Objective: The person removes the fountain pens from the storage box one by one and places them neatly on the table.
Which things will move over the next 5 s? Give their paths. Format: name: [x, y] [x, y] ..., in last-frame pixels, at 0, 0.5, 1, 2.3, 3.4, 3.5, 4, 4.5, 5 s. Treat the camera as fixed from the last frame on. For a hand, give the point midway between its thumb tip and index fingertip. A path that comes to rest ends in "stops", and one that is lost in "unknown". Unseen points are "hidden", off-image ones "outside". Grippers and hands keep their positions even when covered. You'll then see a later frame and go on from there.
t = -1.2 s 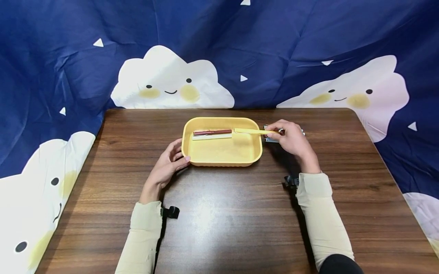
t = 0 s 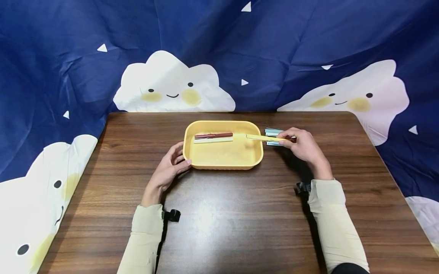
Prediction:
yellow fountain pen: [268, 139] [275, 139] [284, 143] [287, 146] stops
right hand: [283, 140] [289, 142] [300, 145] [303, 148] [303, 146] [302, 145] [297, 137] [288, 134] [277, 132]

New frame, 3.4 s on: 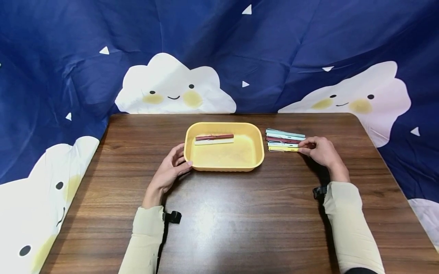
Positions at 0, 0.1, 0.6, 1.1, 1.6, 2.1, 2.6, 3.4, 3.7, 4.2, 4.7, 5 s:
yellow fountain pen: [288, 149] [287, 149] [298, 148] stops
right hand: [304, 148] [303, 146] [298, 138] [289, 135] [278, 133] [266, 133] [253, 135] [235, 137] [232, 139] [225, 139] [224, 142] [225, 146]

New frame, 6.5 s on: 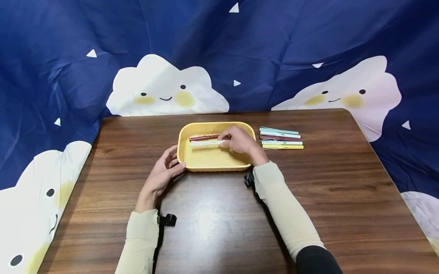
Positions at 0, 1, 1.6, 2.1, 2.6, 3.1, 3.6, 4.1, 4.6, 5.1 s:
pale green-white fountain pen: [210, 143] [218, 140] [229, 138] [240, 135] [251, 133] [259, 134] [267, 133] [274, 129] [277, 127] [277, 127]
right hand: [224, 144] [233, 140] [243, 138] [254, 135] [265, 134] [273, 136] [281, 135] [289, 131] [290, 128] [291, 126]

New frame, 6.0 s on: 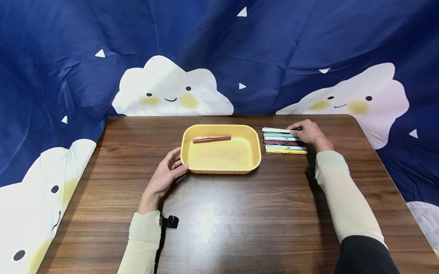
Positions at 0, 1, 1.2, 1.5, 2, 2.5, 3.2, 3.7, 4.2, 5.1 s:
right hand: [294, 131] [294, 128] [294, 126] [292, 125] [286, 126] [273, 127] [251, 132] [235, 135] [227, 138] [226, 144]

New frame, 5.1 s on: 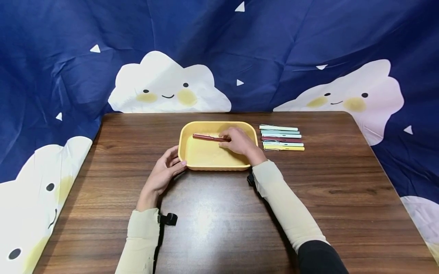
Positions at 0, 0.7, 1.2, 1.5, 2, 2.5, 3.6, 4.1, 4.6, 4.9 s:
dark red fountain pen: [211, 138] [211, 143] [210, 145] [211, 142] [216, 139] [223, 139] [234, 138] [240, 140] [244, 141] [251, 142]
right hand: [224, 141] [226, 145] [226, 146] [227, 144] [233, 141] [241, 140] [251, 140] [257, 141] [260, 142] [267, 144]

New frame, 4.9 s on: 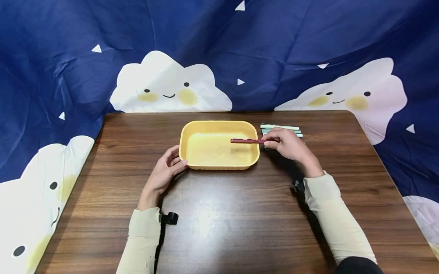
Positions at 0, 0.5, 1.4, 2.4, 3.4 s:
dark red fountain pen: [252, 142] [261, 142] [276, 144] [282, 153] [284, 152]
right hand: [268, 143] [277, 144] [293, 147] [299, 153] [301, 153]

